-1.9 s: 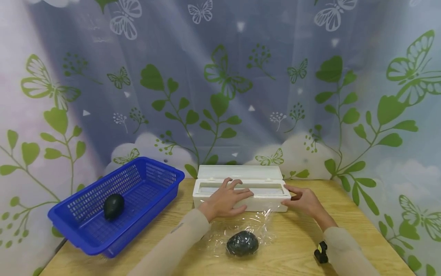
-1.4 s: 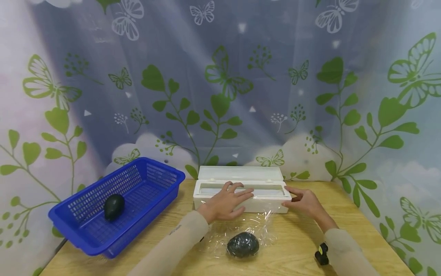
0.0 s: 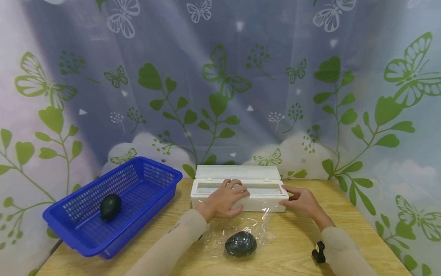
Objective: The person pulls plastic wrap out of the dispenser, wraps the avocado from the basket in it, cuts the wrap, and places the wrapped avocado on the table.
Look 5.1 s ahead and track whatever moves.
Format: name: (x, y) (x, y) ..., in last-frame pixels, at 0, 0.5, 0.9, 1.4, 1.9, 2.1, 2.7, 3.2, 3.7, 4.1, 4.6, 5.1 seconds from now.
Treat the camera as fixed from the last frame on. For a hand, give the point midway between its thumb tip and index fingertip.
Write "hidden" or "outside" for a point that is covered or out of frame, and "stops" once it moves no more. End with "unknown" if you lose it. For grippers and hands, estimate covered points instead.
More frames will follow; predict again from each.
left hand: (246, 196) (241, 197) (232, 197) (229, 196) (223, 196) (220, 196) (207, 195) (200, 195) (199, 194) (201, 195) (225, 226) (221, 232)
right hand: (277, 191) (278, 190) (277, 190) (278, 191) (278, 191) (278, 191) (278, 190) (278, 190) (278, 190) (280, 187) (254, 227) (241, 236)

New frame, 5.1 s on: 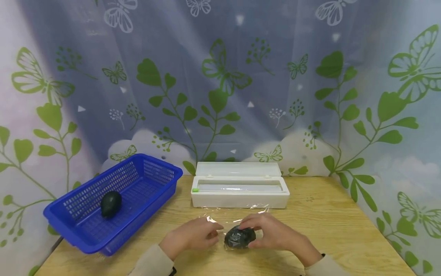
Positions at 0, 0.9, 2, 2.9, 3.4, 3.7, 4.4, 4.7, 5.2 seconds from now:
clear plastic wrap sheet: (238, 230) (240, 232) (241, 233) (240, 235) (240, 231) (240, 234) (243, 235) (244, 239) (239, 242)
left hand: (221, 229) (235, 232) (238, 232) (237, 232) (239, 227) (238, 226) (238, 219) stops
right hand: (242, 233) (243, 231) (241, 231) (239, 224) (242, 224) (242, 224) (239, 222) (238, 223) (242, 230)

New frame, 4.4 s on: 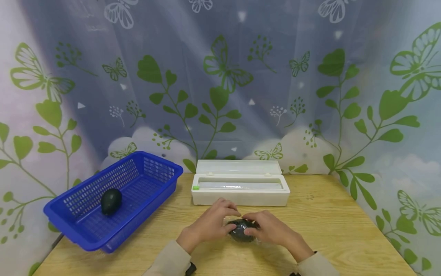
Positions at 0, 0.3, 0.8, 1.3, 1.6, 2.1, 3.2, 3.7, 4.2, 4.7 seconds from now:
dark green avocado: (242, 231) (241, 233) (239, 234) (240, 234) (239, 235) (239, 236) (238, 237) (239, 227) (239, 214) (239, 215)
clear plastic wrap sheet: (243, 232) (245, 237) (240, 240) (239, 241) (239, 245) (237, 246) (237, 246) (238, 238) (238, 217) (239, 213)
left hand: (238, 217) (240, 221) (237, 219) (238, 219) (237, 223) (236, 221) (236, 229) (236, 219) (237, 207) (237, 202)
right hand: (240, 220) (239, 221) (242, 228) (239, 216) (239, 219) (238, 222) (238, 228) (239, 219) (238, 210) (241, 204)

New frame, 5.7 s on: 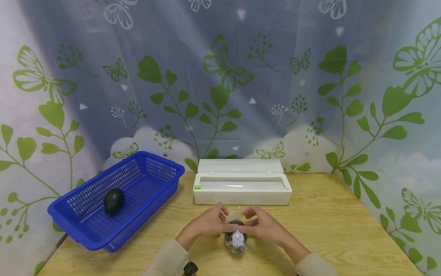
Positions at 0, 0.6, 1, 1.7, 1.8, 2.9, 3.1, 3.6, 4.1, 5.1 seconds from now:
dark green avocado: (236, 235) (236, 237) (235, 238) (235, 240) (235, 240) (235, 240) (234, 240) (235, 240) (235, 240) (241, 227)
clear plastic wrap sheet: (236, 235) (236, 235) (236, 236) (235, 239) (235, 239) (235, 240) (235, 240) (236, 240) (235, 240) (241, 227)
left hand: (233, 217) (235, 209) (237, 220) (235, 220) (234, 222) (234, 224) (234, 221) (235, 223) (234, 223) (240, 210)
right hand: (240, 217) (243, 209) (240, 214) (240, 224) (241, 221) (240, 227) (241, 227) (241, 227) (241, 227) (244, 210)

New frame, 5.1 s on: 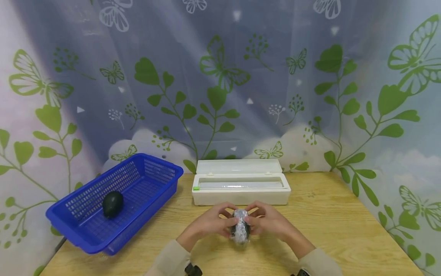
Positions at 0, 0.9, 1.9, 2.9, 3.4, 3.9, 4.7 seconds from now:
dark green avocado: (240, 227) (290, 216) (339, 222) (350, 222) (355, 222) stops
clear plastic wrap sheet: (240, 227) (290, 216) (339, 222) (351, 222) (357, 222) stops
left hand: (238, 210) (283, 203) (326, 212) (302, 204) (263, 186) (223, 176) (207, 185)
right hand: (243, 210) (289, 201) (334, 204) unknown

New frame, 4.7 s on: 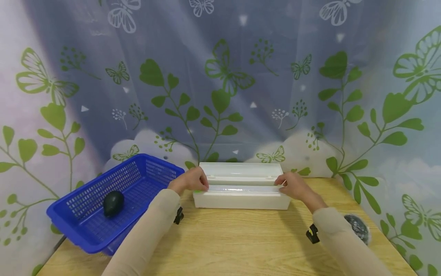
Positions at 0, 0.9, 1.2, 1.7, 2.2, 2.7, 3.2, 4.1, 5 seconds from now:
clear plastic wrap from the roll: (243, 188) (244, 186) (243, 184) (243, 184) (242, 184) (242, 182) (243, 179) (244, 176) (245, 173)
left hand: (208, 187) (210, 186) (210, 182) (209, 180) (208, 182) (208, 177) (207, 172) (207, 162) (206, 154)
right hand: (275, 186) (274, 178) (274, 177) (273, 176) (272, 178) (274, 177) (276, 172) (279, 162) (282, 154)

